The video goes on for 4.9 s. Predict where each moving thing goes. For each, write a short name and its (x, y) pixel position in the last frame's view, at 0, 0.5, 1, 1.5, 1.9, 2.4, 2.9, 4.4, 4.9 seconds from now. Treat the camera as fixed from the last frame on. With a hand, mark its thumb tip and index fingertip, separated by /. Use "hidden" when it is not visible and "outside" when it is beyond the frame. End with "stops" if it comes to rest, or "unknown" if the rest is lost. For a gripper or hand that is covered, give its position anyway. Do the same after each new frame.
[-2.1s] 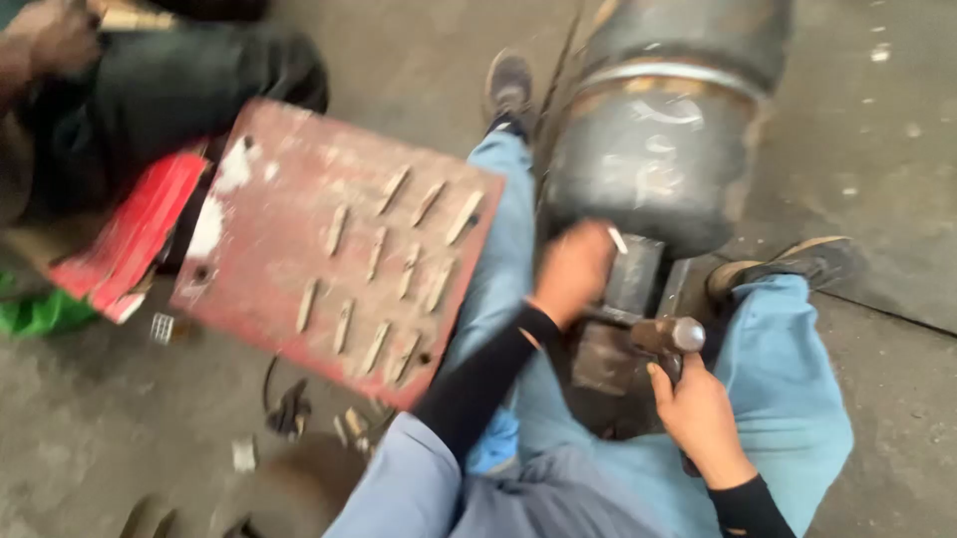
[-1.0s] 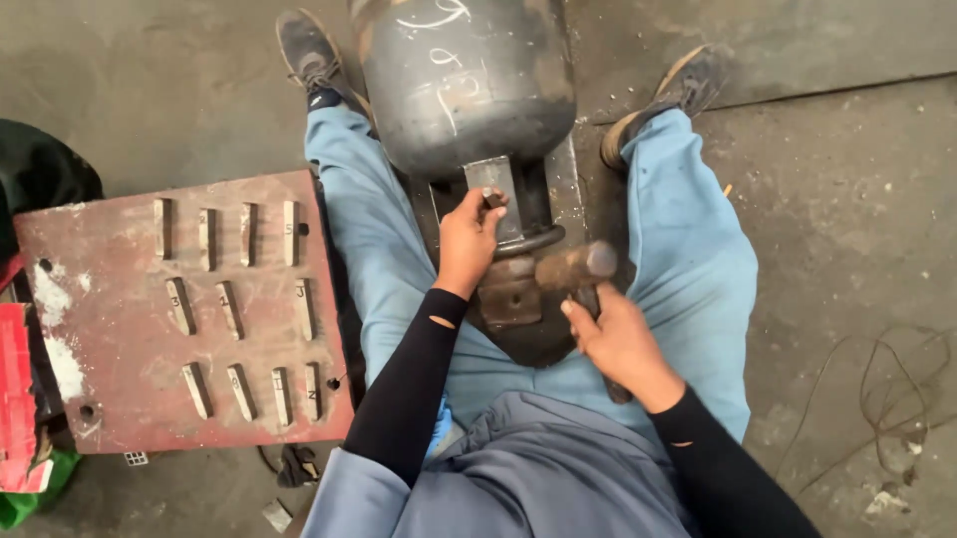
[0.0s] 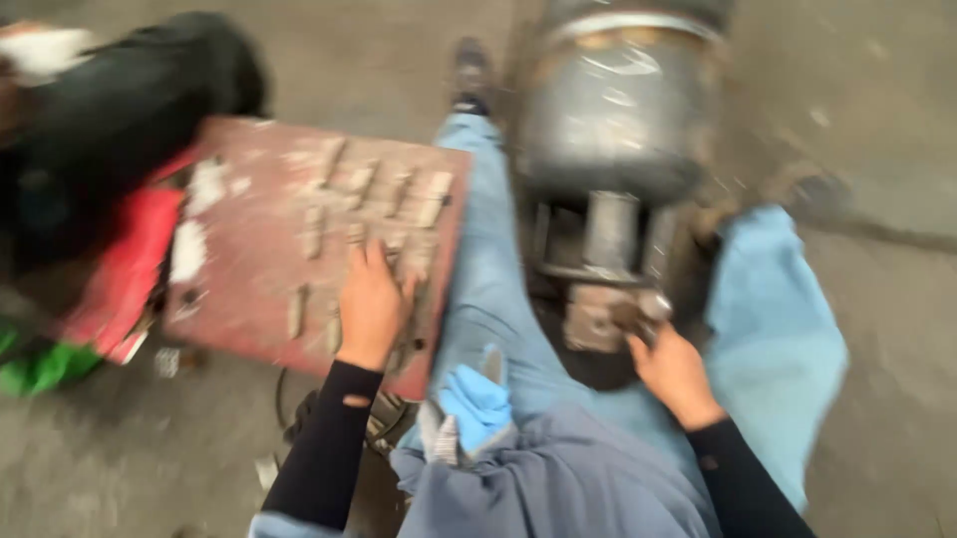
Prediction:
short sledge hammer: (640, 318) (707, 301) (660, 266) (615, 326) (609, 316) stops
steel gas cylinder chalked 907: (621, 105) (621, 105) (621, 105) (621, 105) (611, 94) outside outside outside outside
steel punch marked J: (420, 266) (610, 233) (612, 252) (409, 280) stops
left hand: (420, 272)/(391, 240) (618, 245)/(620, 229) (603, 267)/(616, 254) (411, 300)/(400, 279) (675, 277)/(677, 254) (618, 99)/(630, 98) outside unknown
right hand: (632, 337)/(650, 326) (660, 330)/(668, 338) (634, 291)/(657, 297) (603, 351)/(631, 357) (678, 278)/(667, 254) (659, 51)/(662, 48) (418, 8)/outside (621, 256)/(635, 232) (681, 160)/(663, 163)

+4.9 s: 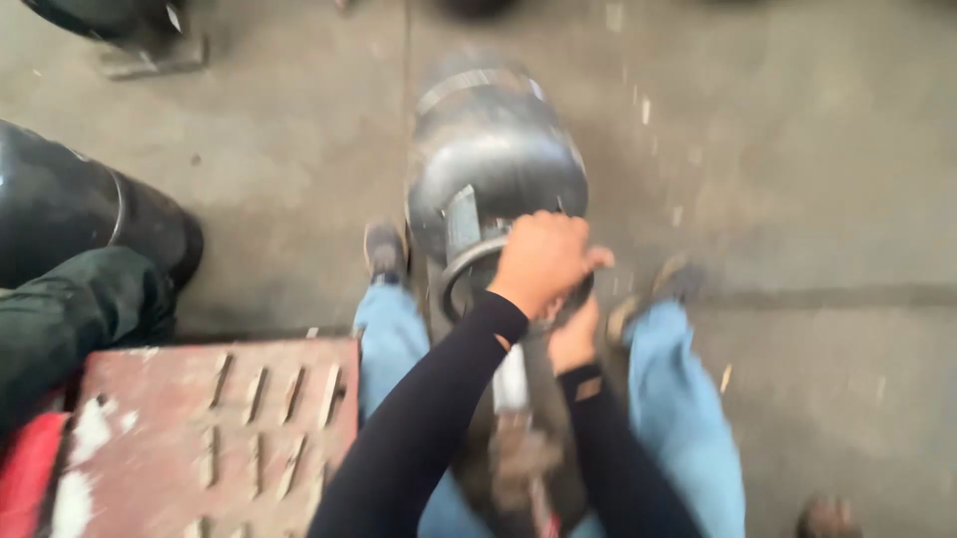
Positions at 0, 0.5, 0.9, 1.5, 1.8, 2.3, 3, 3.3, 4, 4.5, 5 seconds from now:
short sledge hammer: (531, 471) (531, 471) (531, 471) (531, 471) (527, 470) (546, 435) (516, 444) (529, 463) (623, 474) (513, 484) (503, 444)
steel gas cylinder chalked 904: (493, 157) (497, 180) (493, 176) (470, 261) (482, 257) (482, 257) (482, 257) (482, 257) (482, 257) (482, 257) (495, 254)
steel punch marked 2: outside outside outside outside (339, 499) (499, 379) (403, 387) (330, 534) stops
steel punch marked 1: (275, 525) (275, 525) (275, 525) (275, 525) (275, 525) (275, 525) (275, 525) (275, 537) (533, 374) (289, 519) (286, 534)
left hand: (603, 266)/(571, 245) (453, 328)/(451, 326) (466, 294)/(467, 292) (457, 362)/(461, 371) (351, 518)/(326, 498) (501, 398)/(496, 379) (402, 425)/(399, 407) outside/(275, 523) (533, 381)/(533, 367) (303, 527)/(275, 498) (470, 346)/(491, 352)
right hand: (587, 285)/(569, 291) (552, 313)/(547, 324) (565, 301)/(557, 321) (574, 374)/(570, 383) (556, 449)/(551, 462) (555, 436)/(565, 437) (542, 465)/(564, 449) (553, 475)/(576, 458) (626, 443)/(618, 453) (548, 468)/(572, 473) (523, 333)/(541, 343)

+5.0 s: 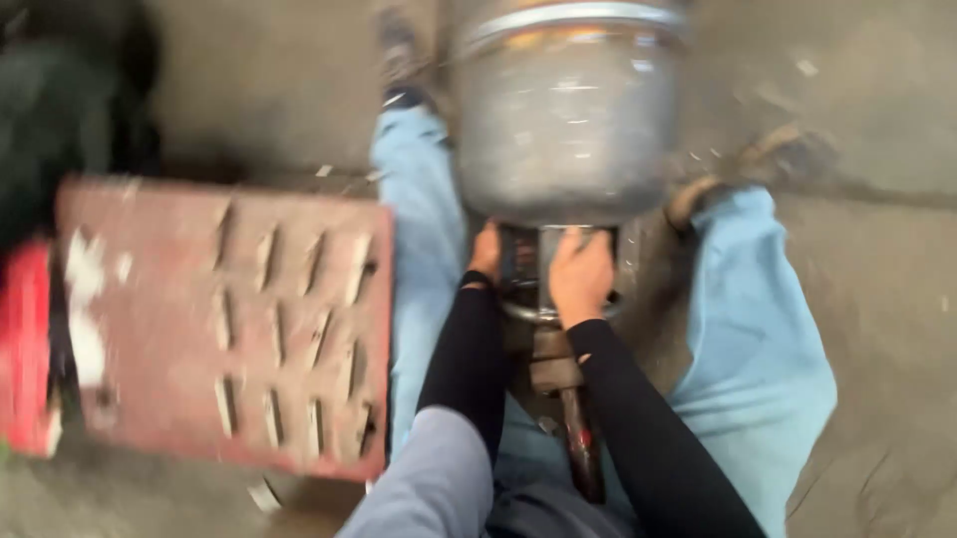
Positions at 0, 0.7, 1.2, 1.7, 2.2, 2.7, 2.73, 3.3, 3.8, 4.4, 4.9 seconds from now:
short sledge hammer: (562, 392) (562, 392) (625, 401) (742, 427) (606, 360) (620, 380) (623, 379) outside (617, 378) (664, 405) (619, 382)
steel gas cylinder chalked 904: (565, 105) (565, 91) (602, 115) stops
steel number punch: (311, 263) (311, 263) (311, 263) (311, 263) (311, 263) (324, 230) (355, 235) (599, 266) (566, 248) (587, 291) (586, 305)
steel punch marked 5: (357, 269) (357, 269) (367, 255) (609, 273) (546, 250) (366, 256) stops
left hand: (494, 207)/(517, 217) (574, 242)/(534, 235) (397, 267)/(383, 252) (602, 269)/(605, 254) (538, 261)/(540, 243) (368, 245)/(358, 215) (402, 254)/(396, 223) (591, 267)/(591, 253) (570, 262)/(566, 251) (582, 282)/(583, 269) (566, 292)/(573, 276)
right hand: (577, 217)/(592, 228) (636, 214)/(638, 216) (588, 389)/(595, 392) (671, 394)/(672, 397) (601, 349)/(627, 334) (597, 374)/(621, 360) (598, 373)/(621, 360) (793, 438)/(771, 435) (580, 383)/(604, 371) (615, 379)/(637, 376) (602, 367)/(627, 355)

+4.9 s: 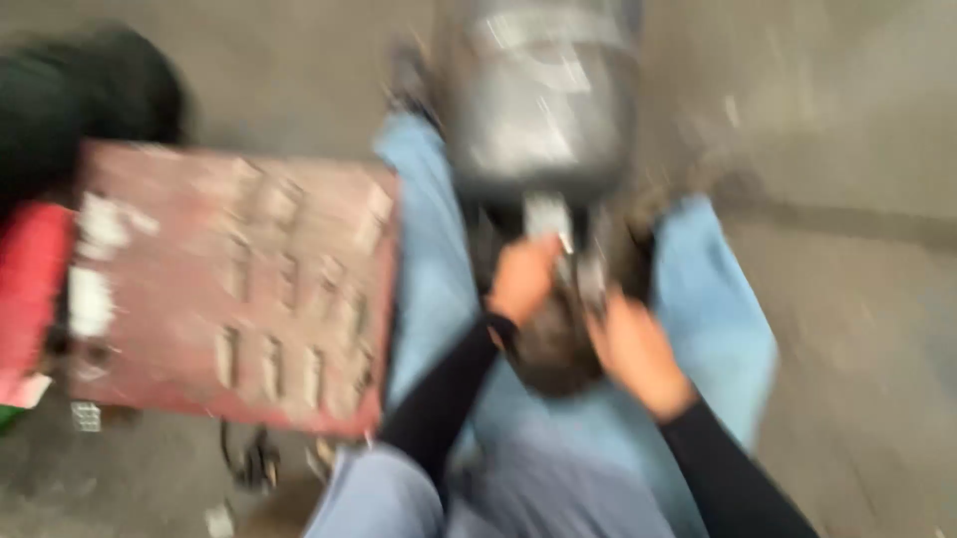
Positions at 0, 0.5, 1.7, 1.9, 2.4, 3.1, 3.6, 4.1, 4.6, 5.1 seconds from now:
short sledge hammer: (592, 284) (584, 313) (597, 263) (606, 305) (603, 294) (589, 302) (579, 303) (643, 283) (589, 250) (576, 296)
steel number punch: (244, 190) (244, 190) (244, 190) (244, 190) (551, 209) (516, 206) (226, 179) stops
steel number punch: (281, 209) (278, 197) (454, 132) (306, 179) (291, 191) stops
steel number punch: (564, 244) (337, 201) stops
steel punch marked 0: (327, 290) (327, 290) (327, 290) (327, 290) (327, 290) (327, 290) (322, 262) (558, 210) (547, 222) (327, 263)
steel punch marked J: (353, 320) (353, 320) (353, 320) (353, 320) (353, 320) (353, 320) (353, 320) (353, 320) (353, 320) (346, 286)
left hand: (547, 239)/(551, 224) (292, 202)/(270, 176) (448, 167)/(451, 152) (291, 177)/(275, 157) (553, 219)/(549, 203) (495, 220)/(493, 206) (329, 271)/(315, 247) (564, 219)/(565, 204) (546, 234)/(547, 217) (357, 296)/(326, 260)
right hand: (583, 306)/(604, 297) (577, 334)/(597, 319) (588, 297)/(611, 277) (588, 316)/(608, 299) (587, 317)/(599, 319) (584, 328)/(602, 303) (578, 333)/(599, 320) (624, 306)/(628, 310) (581, 276)/(605, 266) (577, 326)/(600, 312)

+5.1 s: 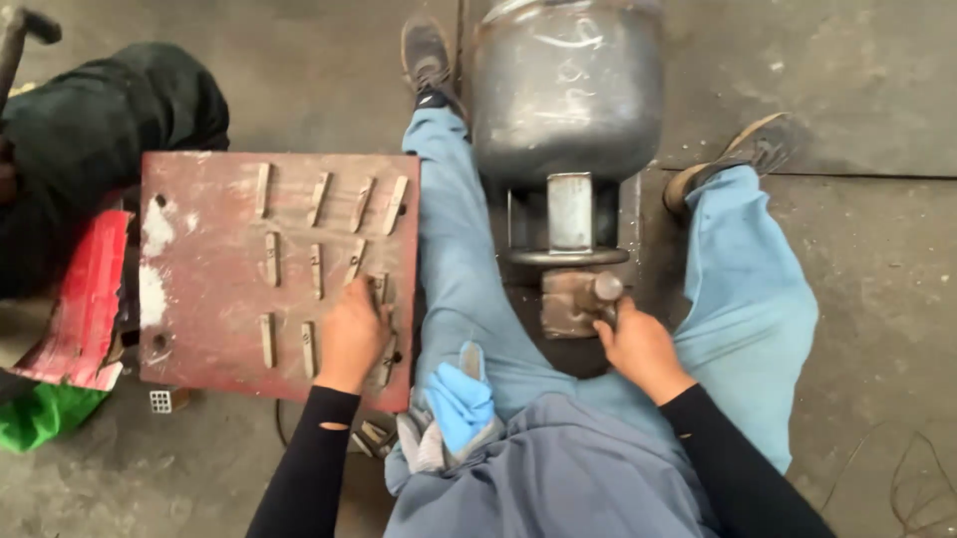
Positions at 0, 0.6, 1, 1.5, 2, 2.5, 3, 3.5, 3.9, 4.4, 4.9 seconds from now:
short sledge hammer: (601, 296) (727, 240) (585, 301) (579, 313) (579, 313) (579, 313) (579, 313) (579, 313) (600, 316) (603, 359) (602, 351)
steel gas cylinder chalked 904: (568, 82) (568, 82) (568, 82) (568, 82) (519, 35) outside outside outside (230, 22) stops
steel punch marked J: (378, 291) (586, 220) (538, 245) (471, 281) (411, 313) stops
left hand: (388, 300)/(359, 267) (593, 228)/(593, 216) (529, 247)/(535, 237) (443, 292)/(417, 267) (626, 189)/(616, 188) (447, 71)/(454, 49) outside unknown
right hand: (603, 326)/(627, 311) (687, 280)/(695, 295) (587, 304)/(608, 297) (646, 239)/(641, 251) (684, 160)/(655, 161) (385, 37)/outside (441, 32)/outside (667, 244)/(674, 234) (657, 273)/(652, 267) (642, 297)/(639, 291) (626, 299)/(637, 288)

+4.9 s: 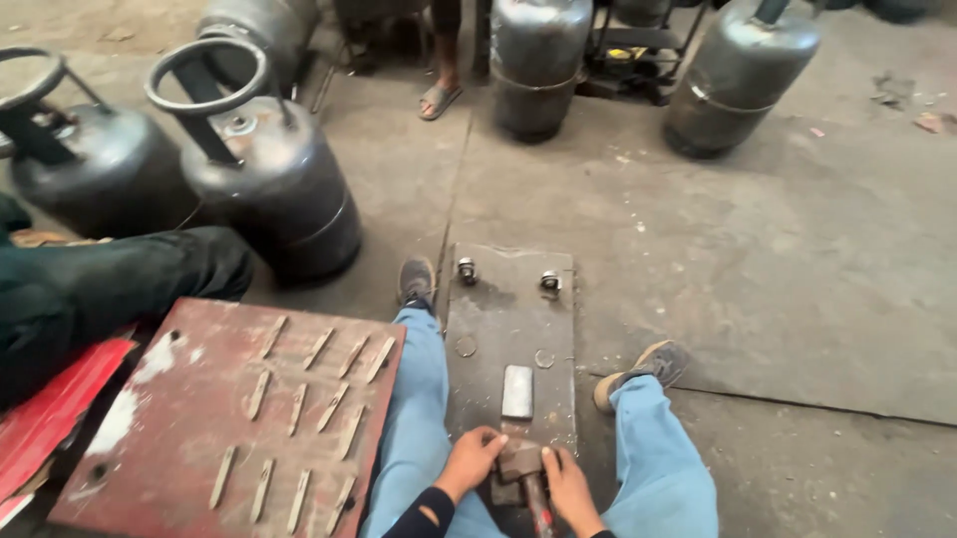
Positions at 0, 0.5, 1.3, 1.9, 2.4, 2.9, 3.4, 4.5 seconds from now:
right hand: (549, 450)/(558, 446) (548, 454)/(550, 451) (543, 457)/(545, 454) (541, 457)/(542, 454) stops

